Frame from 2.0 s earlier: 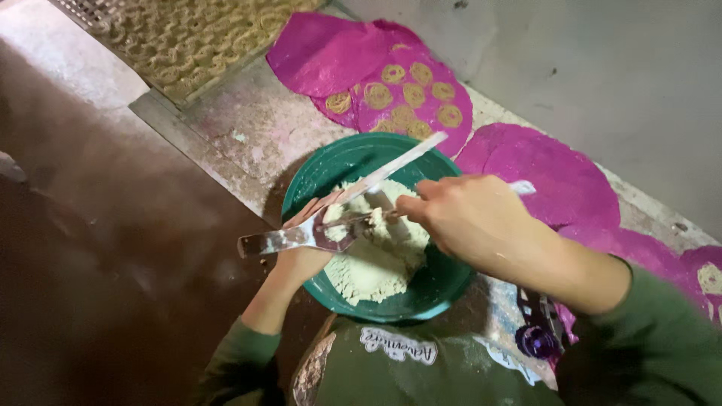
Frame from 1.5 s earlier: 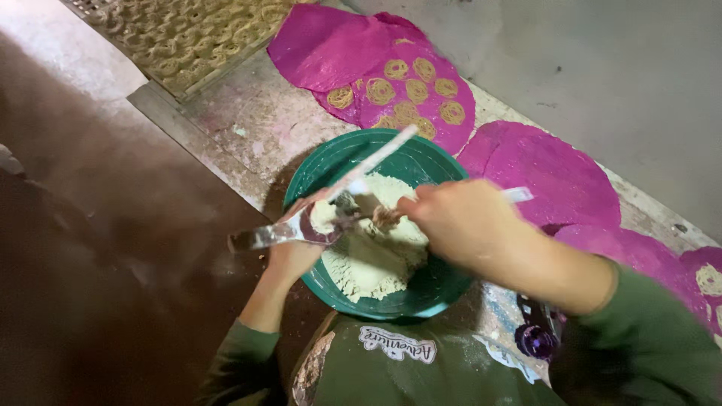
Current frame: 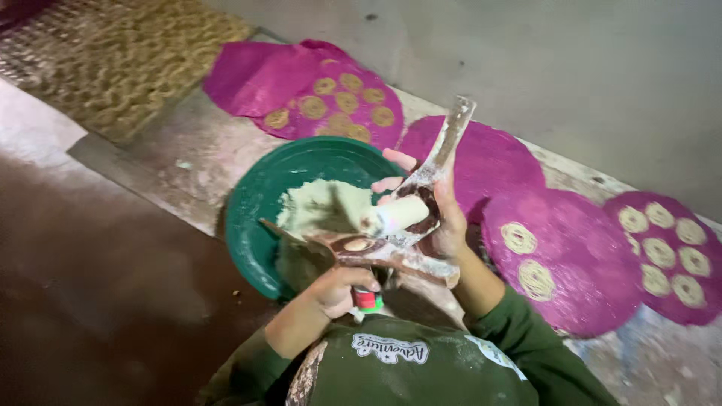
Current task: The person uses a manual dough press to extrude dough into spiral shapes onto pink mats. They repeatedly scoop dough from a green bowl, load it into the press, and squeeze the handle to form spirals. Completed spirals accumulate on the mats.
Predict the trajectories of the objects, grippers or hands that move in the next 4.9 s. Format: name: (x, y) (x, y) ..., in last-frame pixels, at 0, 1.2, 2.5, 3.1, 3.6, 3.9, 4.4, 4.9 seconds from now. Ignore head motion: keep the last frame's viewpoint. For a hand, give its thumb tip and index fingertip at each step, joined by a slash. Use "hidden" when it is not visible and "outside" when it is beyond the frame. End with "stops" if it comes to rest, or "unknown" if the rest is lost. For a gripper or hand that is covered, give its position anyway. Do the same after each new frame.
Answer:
manual dough press: (404, 226) (652, 328) (596, 279) (562, 252) (561, 248) (553, 245) (580, 240) (561, 220)
round pink mesh mat: (562, 262) (542, 261) (563, 271) stops
left hand: (368, 285)/(384, 261) (509, 215)/(500, 207) (534, 219)/(550, 204) (502, 191)/(515, 190) (501, 186)/(513, 187) (504, 183)/(527, 194) (483, 246)/(482, 247) (493, 152)/(513, 164)
right hand: (450, 186)/(422, 141) (637, 397)/(608, 343) (645, 307)/(593, 336) (600, 280)/(588, 317) (595, 274)/(585, 303) (589, 272)/(573, 296) (611, 272)/(586, 291) (598, 238)/(587, 276)

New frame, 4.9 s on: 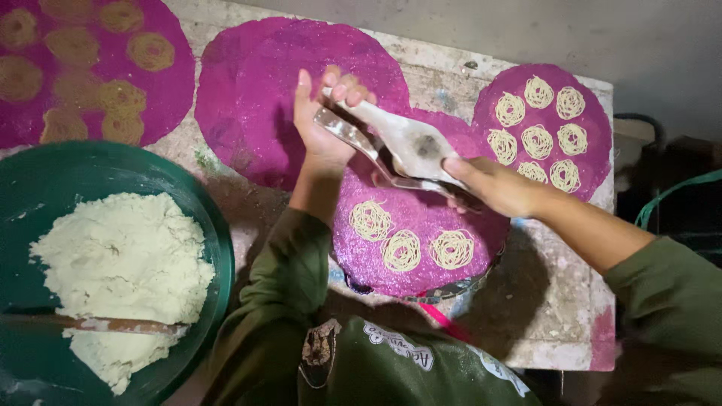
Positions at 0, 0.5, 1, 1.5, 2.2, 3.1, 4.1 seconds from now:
manual dough press: (406, 149) (402, 133) (408, 124) (426, 109) (437, 182) (450, 169) (497, 200)
left hand: (299, 70)/(327, 87) (299, 55)/(326, 73) (306, 49)/(335, 60) (349, 140)/(352, 122) (338, 98)/(365, 126) (358, 87)/(386, 110) (433, 111)/(443, 136)
right hand: (450, 162)/(450, 200) (441, 148)/(447, 178) (448, 141)/(457, 174) (455, 137)/(454, 160) (472, 202)/(471, 224) (487, 190)/(487, 208) (533, 220)/(524, 244)

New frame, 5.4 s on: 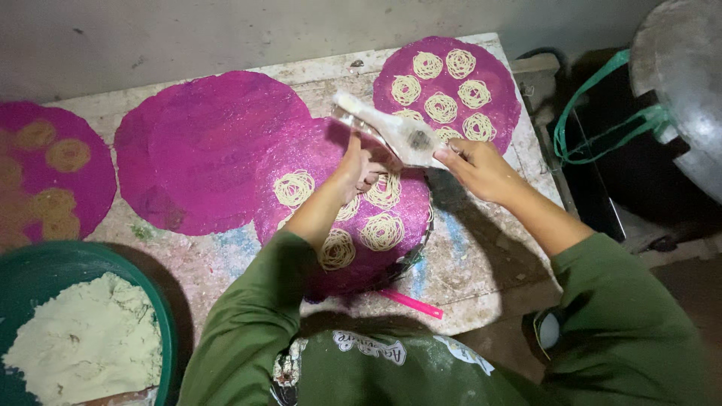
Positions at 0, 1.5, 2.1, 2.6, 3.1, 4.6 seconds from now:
manual dough press: (406, 139) (156, 343) (108, 332) (109, 335) (107, 339) outside
pale dough spiral: (287, 223) (287, 223) (297, 220) (298, 208) (296, 248) hidden
left hand: (351, 129)/(372, 150) (123, 379)/(182, 336) (144, 376)/(147, 365) (144, 381)/(143, 362) (149, 382)/(145, 358) (50, 388)/outside
right hand: (440, 154)/(450, 168) (178, 269)/(141, 276) (301, 230)/(309, 215) (305, 212)/(301, 203) (303, 258)/(297, 242) (58, 382)/outside

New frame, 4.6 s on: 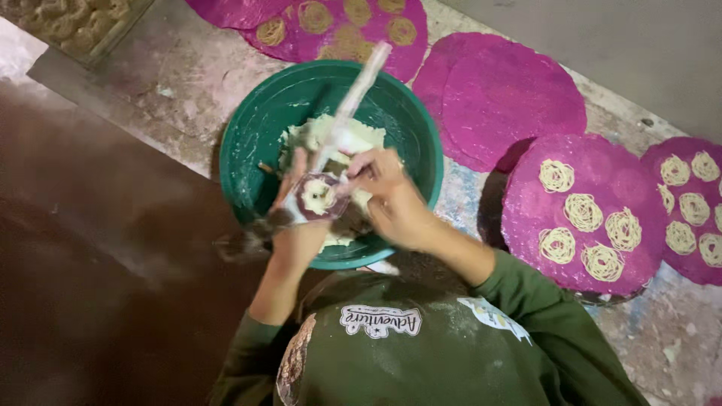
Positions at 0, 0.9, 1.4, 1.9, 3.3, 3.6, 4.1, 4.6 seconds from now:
manual dough press: (316, 194) (252, 177) (280, 172) (316, 185) (303, 168) (275, 171) (267, 151) (259, 125)
long flat spatula: (271, 171) (339, 197) (367, 191) (349, 179) (335, 162) (340, 147) (317, 146) (322, 159)
left hand: (337, 194)/(304, 154) (275, 175)/(237, 146) (300, 178)/(268, 138) (331, 200)/(323, 168) (320, 181)/(317, 151) (289, 175)/(276, 138) (278, 150)/(252, 117) (276, 137)/(216, 90)
right hand: (378, 199)/(345, 191) (352, 208)/(345, 197) (409, 193)/(397, 195) (366, 190)/(351, 175) (344, 178)/(335, 165) (395, 150)/(372, 139) (347, 167)/(320, 142) (338, 173)/(317, 145)

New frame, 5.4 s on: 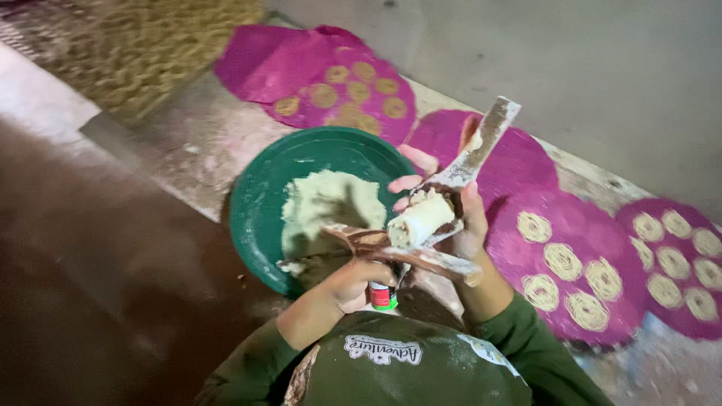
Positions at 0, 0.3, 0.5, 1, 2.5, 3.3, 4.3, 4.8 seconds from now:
manual dough press: (423, 220) (450, 308) (497, 350) (609, 309) (572, 256) (582, 270) (601, 215) (613, 212)
left hand: (393, 281)/(411, 262) (449, 331)/(454, 310) (502, 361)/(516, 343) (574, 264)/(622, 225) (521, 178)/(542, 185) (502, 187)/(544, 195) (548, 142)/(559, 156) (561, 162)/(572, 188)
right hand: (477, 184)/(413, 160) (499, 340)/(499, 318) (523, 385)/(530, 347) (658, 364)/(583, 364) (605, 289)/(596, 317) (625, 300)/(588, 316) (637, 239)/(624, 278) (649, 237)/(638, 267)

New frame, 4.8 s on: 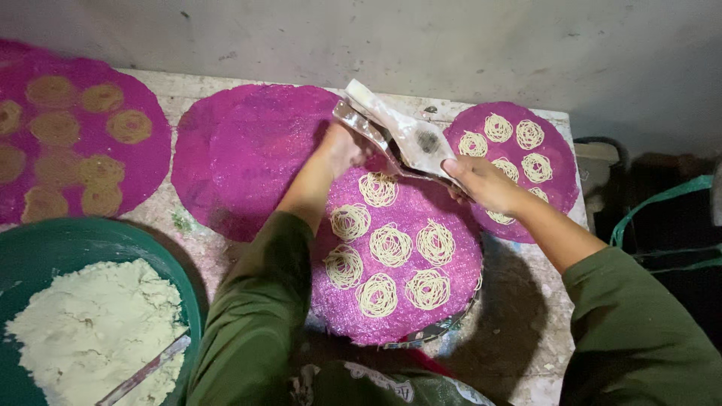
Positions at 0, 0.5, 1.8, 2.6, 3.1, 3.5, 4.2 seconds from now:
manual dough press: (412, 144) (454, 151) (455, 173) (536, 198) (580, 288) (499, 377) outside
round pink mesh mat: (393, 246) (393, 246) (393, 246) (393, 246) (393, 246) (393, 257) (397, 265)
left hand: (351, 101)/(378, 122) (369, 161)/(376, 139) (363, 106)/(384, 126) (286, 170)/(297, 155) (281, 226)/(279, 200) (294, 246)/(302, 235) (305, 257)/(303, 256)
right hand: (447, 163)/(454, 192) (478, 177)/(469, 204) (482, 189)/(489, 210) (540, 234)/(513, 240) (557, 324)/(530, 307) (500, 394)/(520, 377) (461, 193)/(460, 195)

